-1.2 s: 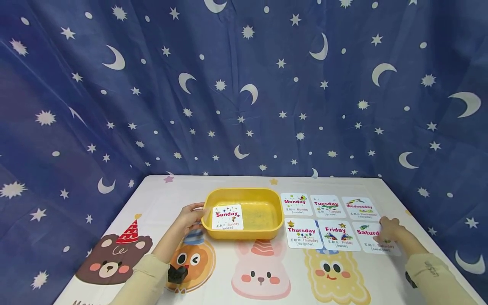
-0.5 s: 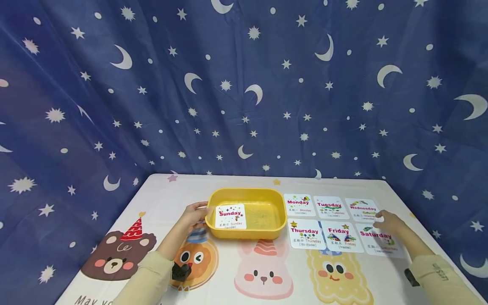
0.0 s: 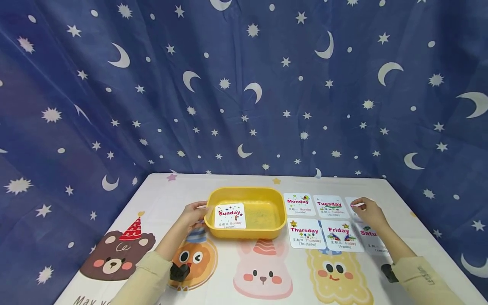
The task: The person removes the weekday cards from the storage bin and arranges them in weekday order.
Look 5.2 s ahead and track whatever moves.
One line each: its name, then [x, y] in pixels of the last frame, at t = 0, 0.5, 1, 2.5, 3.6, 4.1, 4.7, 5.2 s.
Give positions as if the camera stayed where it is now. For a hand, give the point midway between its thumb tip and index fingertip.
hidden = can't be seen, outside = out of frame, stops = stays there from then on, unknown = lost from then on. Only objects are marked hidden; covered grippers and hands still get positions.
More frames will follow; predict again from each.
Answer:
white Sunday card: [230, 215] [230, 215] [230, 215] [230, 215] [231, 215] [230, 213] [238, 205] [249, 200]
right hand: [352, 206] [321, 200] [288, 197] [238, 210] [239, 212] [239, 207] [247, 197] [259, 191]

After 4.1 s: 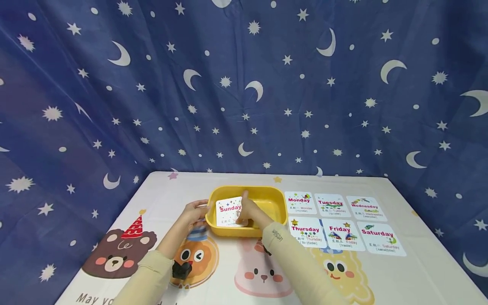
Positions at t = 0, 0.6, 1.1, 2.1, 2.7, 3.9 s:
white Sunday card: [231, 212] [239, 204] [250, 199] [278, 218] [304, 244] [314, 271]
right hand: [240, 205] [248, 196] [260, 190] [288, 208] [312, 233] [316, 264]

